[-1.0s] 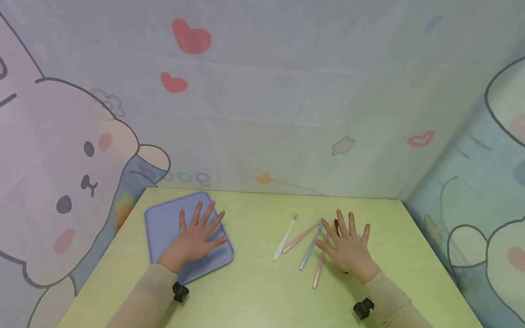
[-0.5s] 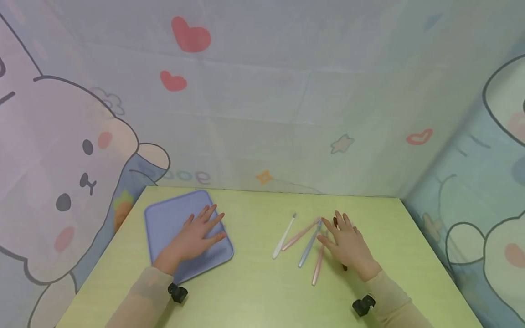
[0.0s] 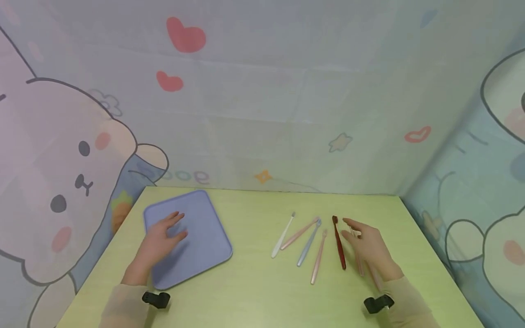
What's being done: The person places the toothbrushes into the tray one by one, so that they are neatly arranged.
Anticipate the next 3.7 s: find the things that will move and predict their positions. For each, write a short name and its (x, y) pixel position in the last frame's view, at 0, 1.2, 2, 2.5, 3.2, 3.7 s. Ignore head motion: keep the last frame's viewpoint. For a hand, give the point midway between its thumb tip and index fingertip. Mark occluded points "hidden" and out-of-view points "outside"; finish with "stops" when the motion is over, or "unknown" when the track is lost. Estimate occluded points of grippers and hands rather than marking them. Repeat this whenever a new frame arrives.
lavender plastic tray: (188, 237) (187, 236) (201, 235) stops
pink toothbrush: hidden (368, 261) (368, 261) (367, 261) (369, 256) (356, 242)
left hand: (189, 220) (157, 241) (171, 232) stops
right hand: (336, 221) (363, 256) (359, 258) (360, 258) (361, 254) (350, 240)

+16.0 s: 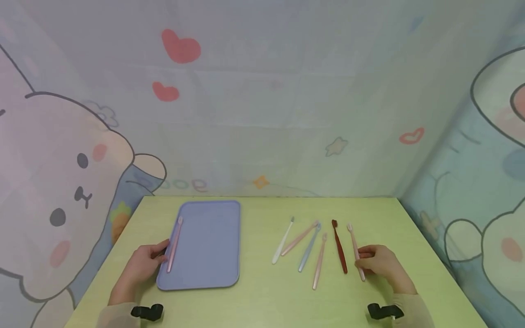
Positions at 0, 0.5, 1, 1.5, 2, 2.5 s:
pink toothbrush: (357, 253) (357, 252) (356, 246) (339, 239) (298, 237) (242, 241)
right hand: (349, 251) (350, 250) (349, 242) (332, 235) (294, 232) (242, 239)

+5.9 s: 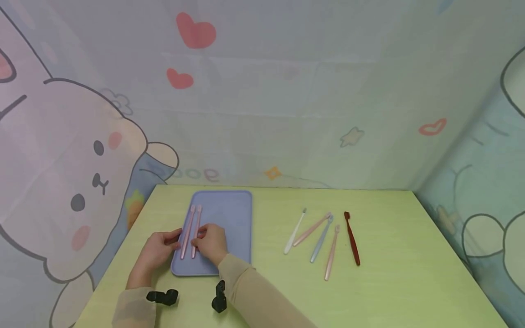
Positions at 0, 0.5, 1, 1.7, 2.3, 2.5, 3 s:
right hand: (198, 232) (198, 233) (198, 234) (197, 234) (207, 227) (216, 223) (244, 215)

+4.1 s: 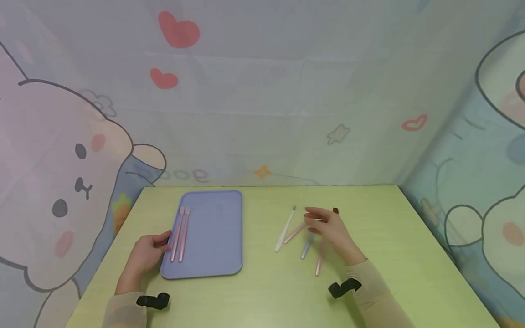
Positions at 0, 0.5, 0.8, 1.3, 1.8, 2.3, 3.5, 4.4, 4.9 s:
right hand: (301, 211) (329, 217) (338, 224) (338, 230) stops

